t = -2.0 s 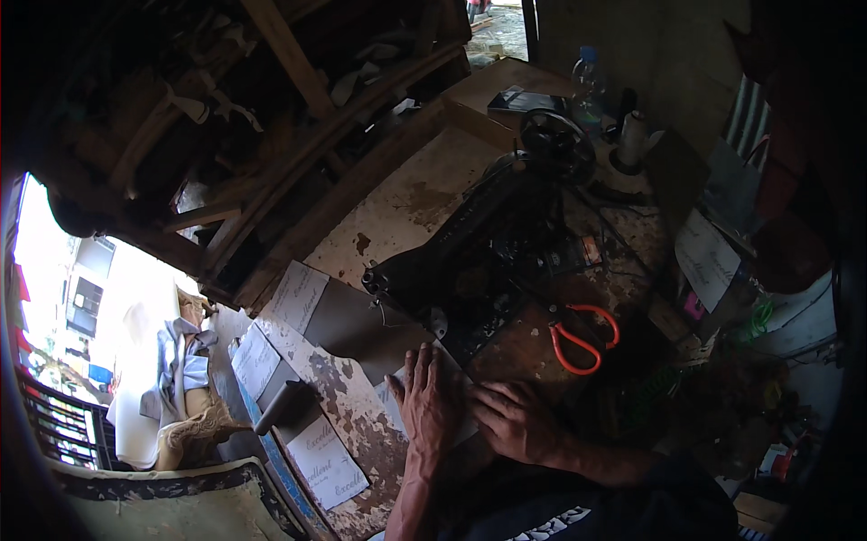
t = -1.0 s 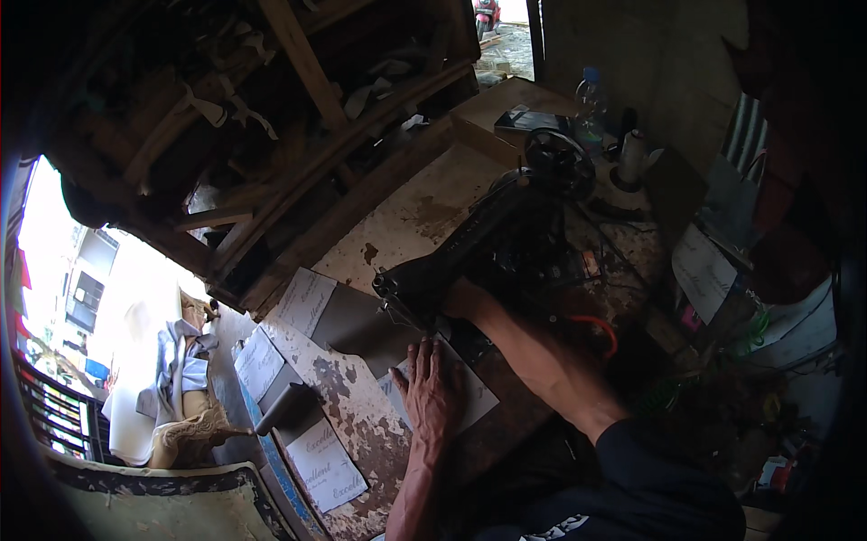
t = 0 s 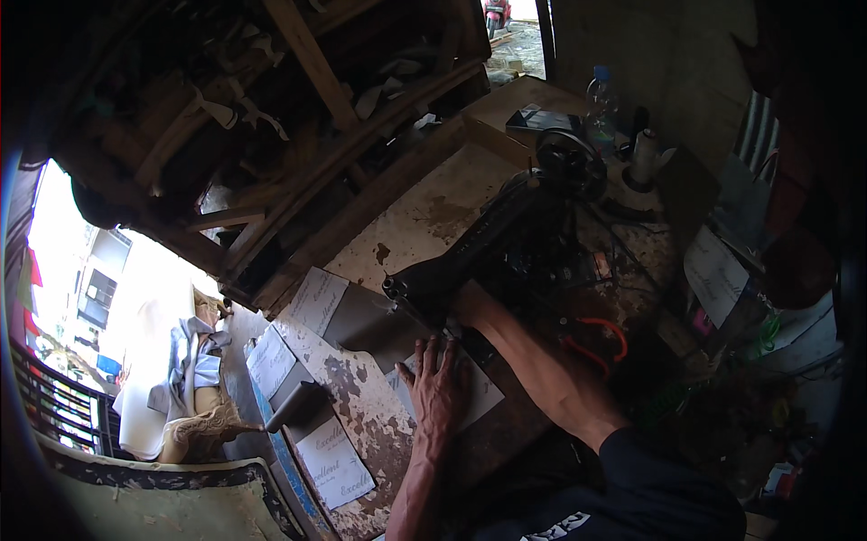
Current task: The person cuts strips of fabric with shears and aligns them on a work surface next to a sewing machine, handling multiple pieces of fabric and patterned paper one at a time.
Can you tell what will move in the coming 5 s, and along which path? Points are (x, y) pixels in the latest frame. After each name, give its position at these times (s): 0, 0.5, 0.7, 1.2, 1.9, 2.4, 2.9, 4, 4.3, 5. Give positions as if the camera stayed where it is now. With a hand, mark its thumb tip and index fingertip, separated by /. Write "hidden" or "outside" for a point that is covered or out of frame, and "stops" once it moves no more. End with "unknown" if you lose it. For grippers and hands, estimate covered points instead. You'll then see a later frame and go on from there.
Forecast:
gray fabric strip with white printed ends: (381, 335) (382, 336) (379, 334) (384, 337) (383, 335) (370, 312) (368, 302) (369, 298) (363, 294) (333, 314)
left hand: (462, 360)/(451, 335) (466, 366)/(454, 339) (461, 362)/(451, 333) (463, 376)/(460, 352) (462, 391)/(465, 373) (453, 379)/(450, 354) (449, 364)/(449, 343) (444, 361)/(442, 342) (435, 352)/(435, 336) (382, 351)/(385, 337)
right hand: (418, 292)/(405, 271) (418, 289)/(404, 269) (419, 289)/(406, 271) (481, 380)/(479, 371) (492, 394)/(478, 378) (484, 372)/(462, 357) (445, 288)/(435, 274) (413, 287)/(402, 275) (414, 289)/(404, 275) (544, 326)/(542, 294)

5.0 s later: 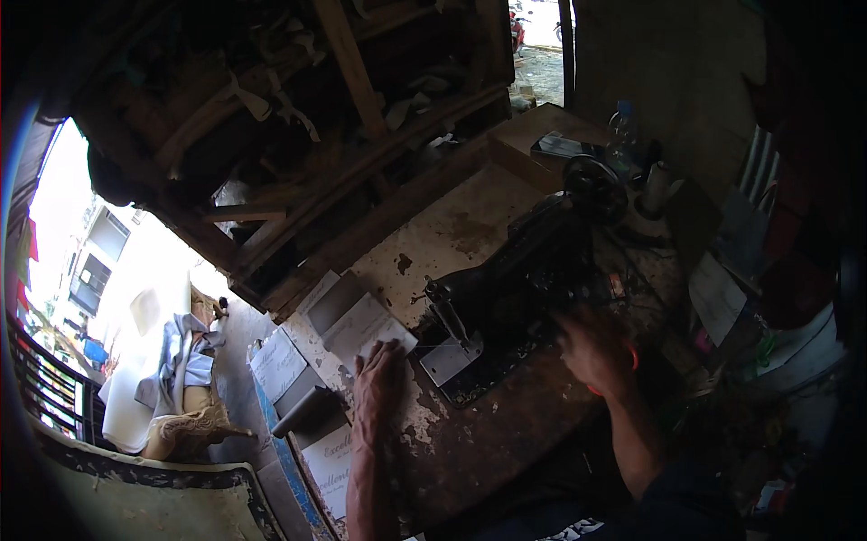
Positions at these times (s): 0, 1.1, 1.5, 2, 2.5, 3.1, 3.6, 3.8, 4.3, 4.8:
orange-handled shears: (631, 357) (516, 402) (571, 350) stops
gray fabric strip with white printed ends: (352, 318) (369, 375) (424, 451) (422, 438) (424, 435) (433, 438) (425, 426) (418, 451) (408, 466) (444, 462)
left hand: (400, 359)/(402, 345) (440, 436)/(433, 427) outside (370, 368)/(364, 366) (372, 365)/(365, 362) (370, 367)/(365, 361) (318, 390)/(317, 388) (311, 447)/(310, 435) (339, 464)/(316, 452) (474, 403)/(472, 395)
right hand: (562, 340)/(561, 309) (538, 405)/(539, 369) (505, 478)/(478, 468) (475, 452)/(478, 435) (477, 448)/(482, 432) (497, 451)/(501, 430) (512, 427)/(521, 414) (524, 406)/(523, 394) (463, 417)/(458, 405) (516, 390)/(522, 343)

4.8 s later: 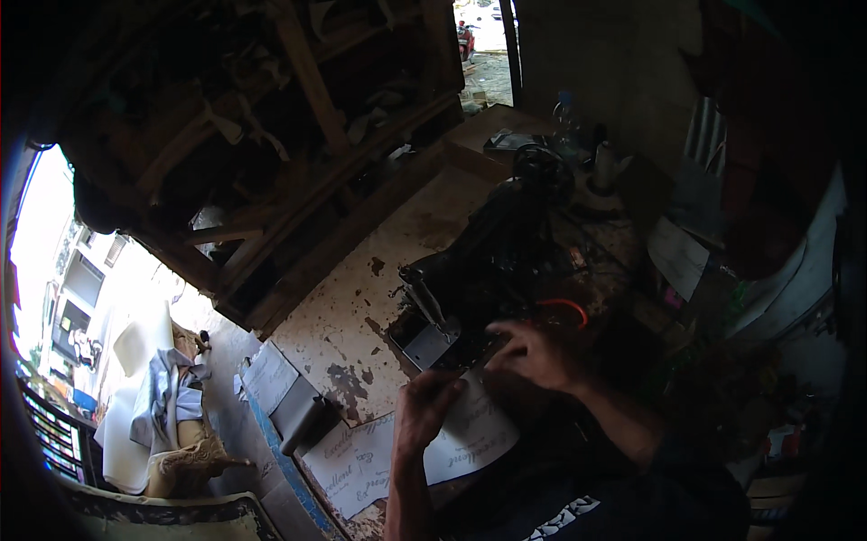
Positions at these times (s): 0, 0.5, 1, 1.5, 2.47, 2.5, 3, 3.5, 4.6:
orange-handled shears: (558, 310) (519, 374) (508, 404) (535, 309) (535, 309) (534, 304) (523, 355) (509, 401) (554, 309)
gray fabric strip with white printed ends: (440, 444) (442, 449) (438, 452) (442, 422) (432, 430) (431, 430) (433, 433) (437, 433) (452, 395)
left hand: (459, 382)/(456, 377) (447, 384)/(449, 384) (435, 387)/(436, 389) (429, 360)/(431, 364) (438, 369)/(438, 359) (431, 369)/(431, 359) (429, 363)/(423, 350) (434, 369)/(398, 353) (421, 374)/(404, 350)
right hand: (496, 364)/(495, 322) (524, 384)/(524, 354) (503, 411)/(512, 384) (476, 410)/(475, 395) (502, 347)/(502, 327) (517, 331)/(520, 312) (543, 372)/(531, 345) (510, 417)/(513, 382) (546, 331)/(556, 302)

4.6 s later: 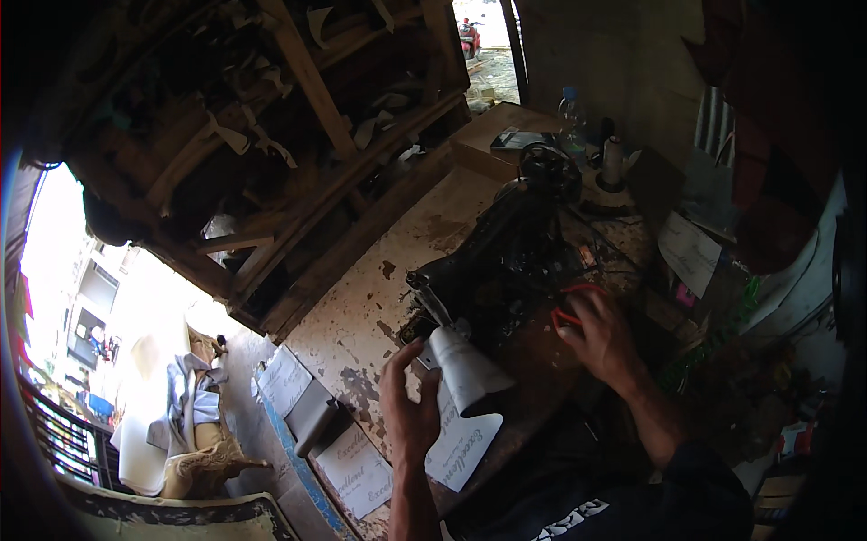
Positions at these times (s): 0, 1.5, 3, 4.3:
gray fabric strip with white printed ends: (463, 395) (518, 370) (570, 334) (570, 334)
gray fabric strip with printed backing: (688, 252) (670, 214) (448, 428) (388, 447)
left hand: (431, 375)/(414, 352) (480, 464)/(456, 433) (408, 421)/(390, 408) (312, 487)/(308, 474)
right hand: (557, 331)/(567, 301) (704, 185)/(703, 184) (454, 428)/(436, 410) (458, 392)/(456, 367)

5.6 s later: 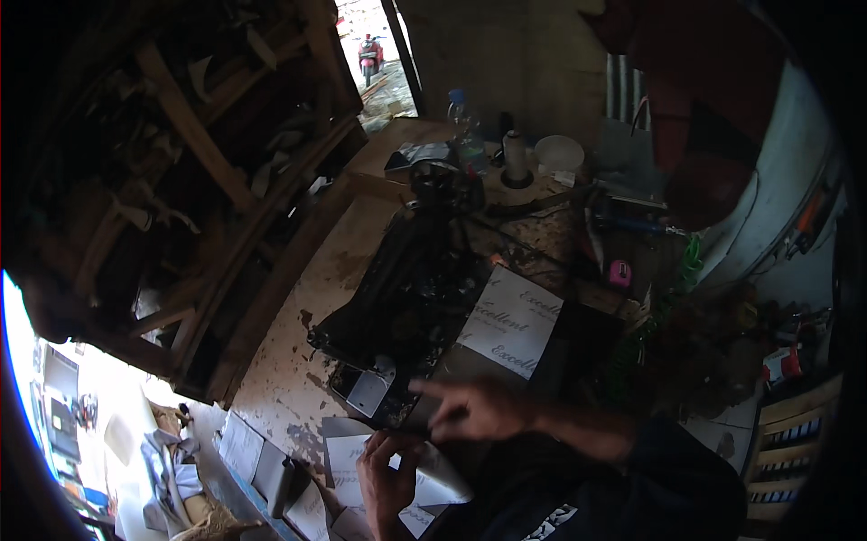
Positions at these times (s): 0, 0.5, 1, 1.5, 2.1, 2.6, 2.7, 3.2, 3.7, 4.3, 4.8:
orange-handled shears: hidden hidden hidden (428, 340) (482, 343) (476, 362) (469, 359) (445, 440) (473, 350) stops
gray fabric strip with printed backing: (423, 476) (423, 476) (383, 464) (376, 475) (409, 476) (411, 472) (412, 472) (416, 474) (400, 469) (340, 456) (366, 461)
left hand: (415, 447)/(412, 440) (417, 438)/(413, 437) (444, 415)/(440, 412) (430, 428)/(426, 429) (371, 449)/(365, 447) (375, 444)/(366, 435) (376, 439)/(356, 425) (373, 441)/(331, 445) (339, 445)/(303, 452) (272, 474)/(259, 483) (368, 458)/(349, 440)
right hand: (437, 421)/(416, 373) (539, 202)/(541, 196) (525, 295)/(522, 288) (449, 340)/(445, 324) (449, 374)/(426, 361) (485, 360)/(461, 335) (485, 361)/(460, 331) (459, 457)/(423, 420) (460, 359)/(457, 320) (368, 429)/(365, 416) (368, 462)/(362, 443)

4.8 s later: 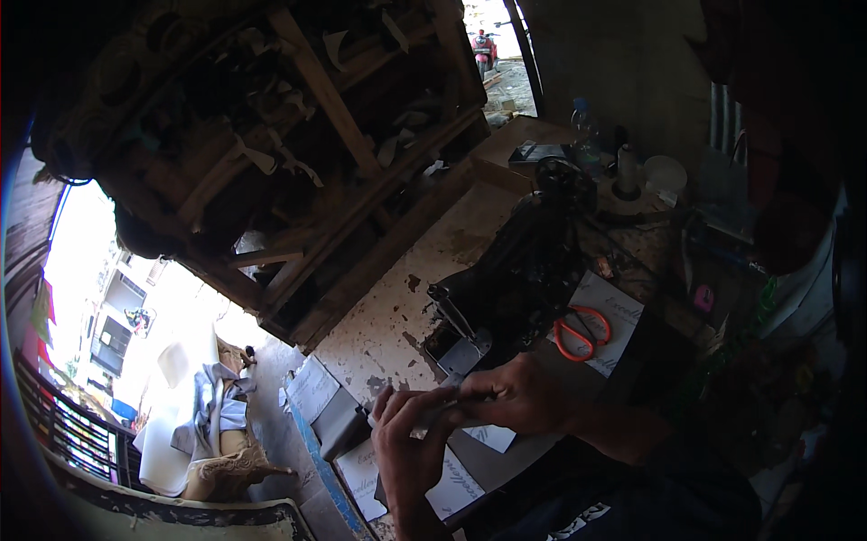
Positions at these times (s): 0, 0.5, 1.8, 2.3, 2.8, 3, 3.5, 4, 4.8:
orange-handled shears: (573, 329) (565, 331) (604, 326) (694, 280) stops
gray fabric strip with white printed ends: (512, 450) (512, 450) (512, 450) (512, 450) (517, 419) (509, 396) (455, 372) (391, 358) (391, 358)
gray fabric strip with printed backing: (454, 414) (470, 410) (454, 420) (450, 464) (565, 329) (587, 327) (570, 386) (529, 439) (474, 467)
left hand: (456, 412)/(443, 391) (422, 404)/(419, 396) (377, 434)/(360, 431) (359, 411)/(350, 410) (481, 453)/(443, 439) (483, 403)/(455, 377) (411, 360)/(389, 346) (449, 416)/(463, 375) (453, 468)/(448, 442)
right hand: (459, 412)/(455, 396) (583, 331)/(581, 305) (597, 332)/(600, 302) (619, 339)/(615, 293) (586, 312)/(587, 296) (606, 308)/(606, 288) (590, 360)/(589, 351) (532, 401)/(518, 393) (490, 448)/(481, 430)

